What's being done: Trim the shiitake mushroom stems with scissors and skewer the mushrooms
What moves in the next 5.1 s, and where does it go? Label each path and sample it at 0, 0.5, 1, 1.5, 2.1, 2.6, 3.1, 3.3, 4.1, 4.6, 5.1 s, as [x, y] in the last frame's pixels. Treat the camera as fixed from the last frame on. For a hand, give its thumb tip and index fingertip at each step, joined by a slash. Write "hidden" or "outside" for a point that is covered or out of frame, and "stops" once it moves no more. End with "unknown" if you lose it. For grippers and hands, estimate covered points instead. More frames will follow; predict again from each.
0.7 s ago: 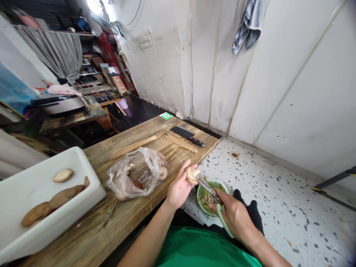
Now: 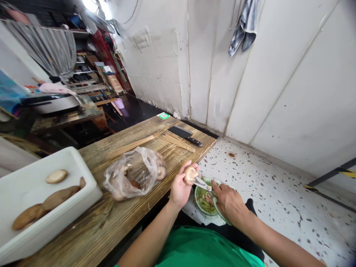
green-handled scissors: [212, 191] [213, 185] [225, 181] [227, 189] [223, 190] [221, 189] [229, 184] [216, 182] [228, 174] [222, 189] [217, 188]
shiitake mushroom: [190, 176] [191, 178] [199, 183] [194, 169] [198, 172] [199, 173] [198, 172] [204, 179] [197, 186] [193, 181] [194, 189]
left hand: [185, 172]/[190, 162] [187, 173]/[191, 166] [197, 176]/[203, 177] [193, 176]/[193, 160] [203, 184]/[196, 158] [206, 181]/[196, 159] [204, 181]/[197, 164] [211, 188]/[205, 169] [198, 198]/[198, 176] [187, 173]/[192, 171] [190, 172]/[202, 178]
right hand: [211, 197]/[212, 182] [221, 189]/[218, 186] [230, 179]/[224, 176] [226, 191]/[226, 184] [220, 196]/[222, 184] [219, 194]/[225, 191] [219, 184]/[223, 184] [207, 183]/[211, 174] [223, 172]/[225, 168] [219, 190]/[220, 181] [226, 189]/[219, 183]

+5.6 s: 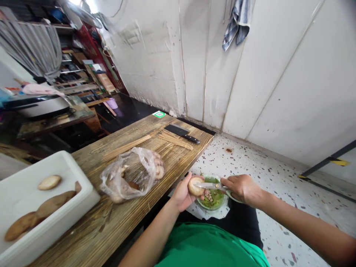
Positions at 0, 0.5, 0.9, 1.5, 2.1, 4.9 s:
green-handled scissors: [221, 186] [220, 197] [219, 198] [224, 192] [225, 191] hidden
shiitake mushroom: [196, 186] [196, 176] [196, 177] [196, 176] [199, 176] [64, 184]
left hand: [192, 170]/[204, 178] [189, 170]/[196, 164] [191, 172]/[196, 164] [191, 171]/[196, 162] [193, 169]/[199, 163] [134, 158]/[129, 160]
right hand: [225, 187]/[221, 184] [216, 202]/[216, 195] [215, 202]/[219, 201] [222, 198]/[222, 189] [223, 195]/[226, 194] unknown

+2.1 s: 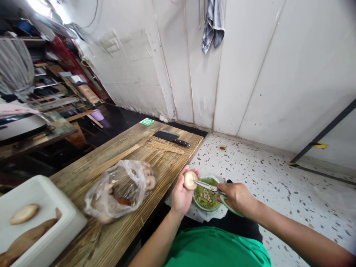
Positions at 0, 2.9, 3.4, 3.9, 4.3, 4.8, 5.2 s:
green-handled scissors: [218, 191] hidden hidden [212, 192] [208, 184] [206, 180] [209, 181]
shiitake mushroom: [190, 180] [43, 212] stops
shiitake mushroom: hidden [112, 176] [82, 173] [150, 173] [178, 176] [180, 178] [186, 181]
left hand: [184, 173]/[189, 166] [122, 171]/[116, 175] [79, 165]/[79, 165] [135, 167]/[145, 158] [178, 174]/[176, 165] [177, 172]/[179, 167] [182, 174]/[185, 171]

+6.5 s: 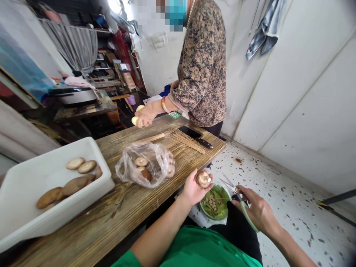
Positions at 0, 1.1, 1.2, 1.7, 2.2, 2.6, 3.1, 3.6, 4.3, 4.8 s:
green-handled scissors: [238, 196] [223, 203] [223, 205] [238, 203] [235, 196] [233, 191] [229, 193] [230, 191] [232, 194] [242, 193]
shiitake mushroom: [204, 179] [206, 179] [208, 183] [210, 187] [214, 194] [206, 191] [206, 189] [205, 193] [208, 199] [213, 181]
left hand: [198, 168]/[205, 170] [202, 173]/[207, 169] [204, 176]/[208, 173] [207, 178]/[208, 176] [218, 192]/[218, 184] [206, 181]/[209, 181] [203, 177]/[210, 181] [203, 171]/[214, 187] [214, 175]/[216, 197] [210, 169]/[216, 174]
right hand: [234, 199]/[236, 188] [220, 205]/[223, 196] [221, 206]/[225, 205] [229, 201]/[229, 201] unknown

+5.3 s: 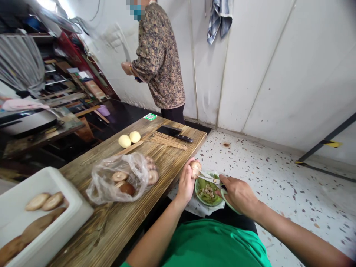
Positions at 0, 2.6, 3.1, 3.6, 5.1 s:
green-handled scissors: [219, 183] hidden hidden [210, 186] [211, 181]
shiitake mushroom: [195, 169] [17, 222] stops
shiitake mushroom: hidden hidden [118, 180] [116, 179] [187, 181]
left hand: [189, 165]/[194, 159] [129, 177]/[131, 178] [133, 183]/[136, 183] [113, 182]/[115, 165] [179, 171]/[194, 175]

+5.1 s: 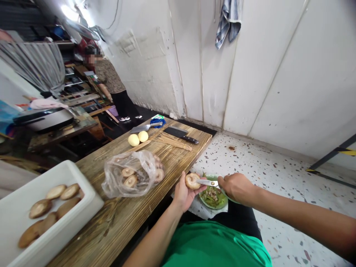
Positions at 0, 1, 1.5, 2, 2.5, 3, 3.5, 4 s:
green-handled scissors: [216, 183] [224, 182] [222, 181] [222, 182] [214, 178] [222, 186] [219, 195] [214, 190]
shiitake mushroom: [192, 181] [194, 171] [193, 168] [194, 169] [198, 171] [195, 168] [191, 171] [194, 170]
left hand: [184, 171]/[199, 176] [197, 178]/[191, 162] [197, 176]/[190, 160] [197, 174]/[191, 161] [204, 180]/[195, 164] [195, 173]/[192, 162] [191, 177]/[187, 165] [187, 168]/[192, 161]
right hand: [221, 185]/[222, 184] [224, 186]/[223, 176] [221, 187]/[222, 174] [222, 187]/[224, 187] [203, 180]/[206, 175] [213, 187]/[214, 179] [213, 200]/[214, 190] [213, 194]/[215, 184]

